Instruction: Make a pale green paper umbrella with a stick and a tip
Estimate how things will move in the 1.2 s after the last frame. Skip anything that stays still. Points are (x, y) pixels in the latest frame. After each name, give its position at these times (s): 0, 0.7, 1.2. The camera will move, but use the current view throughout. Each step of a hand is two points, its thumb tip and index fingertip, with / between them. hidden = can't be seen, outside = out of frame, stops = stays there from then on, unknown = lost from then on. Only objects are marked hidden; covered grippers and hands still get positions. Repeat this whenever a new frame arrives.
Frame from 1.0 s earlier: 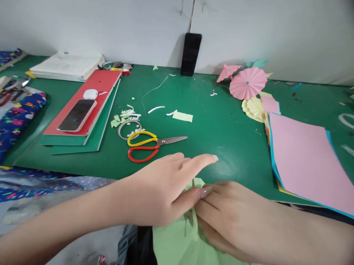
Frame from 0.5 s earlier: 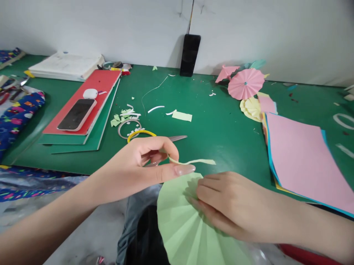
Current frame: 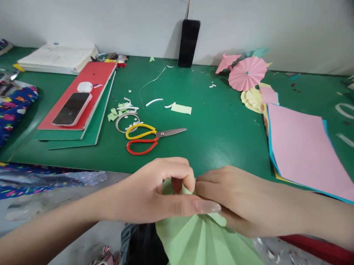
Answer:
pale green pleated paper umbrella with stick: (205, 225) (198, 146) (194, 140)
narrow pale green paper strip: (202, 204) (191, 134) (182, 133)
left hand: (201, 202)/(183, 202) (190, 133)/(182, 134) (188, 136)/(177, 132)
right hand: (198, 202)/(201, 211) (191, 138)/(200, 140) (192, 139)/(201, 143)

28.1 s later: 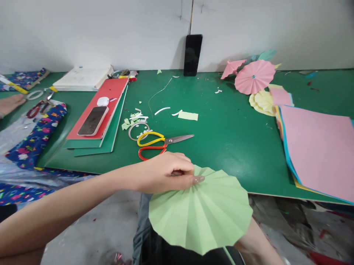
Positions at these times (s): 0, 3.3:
pale green pleated paper umbrella with stick: (199, 205) (189, 176)
left hand: (199, 183)/(175, 177) (171, 159)/(177, 181)
right hand: (197, 185)/(190, 173) (210, 186)/(205, 182)

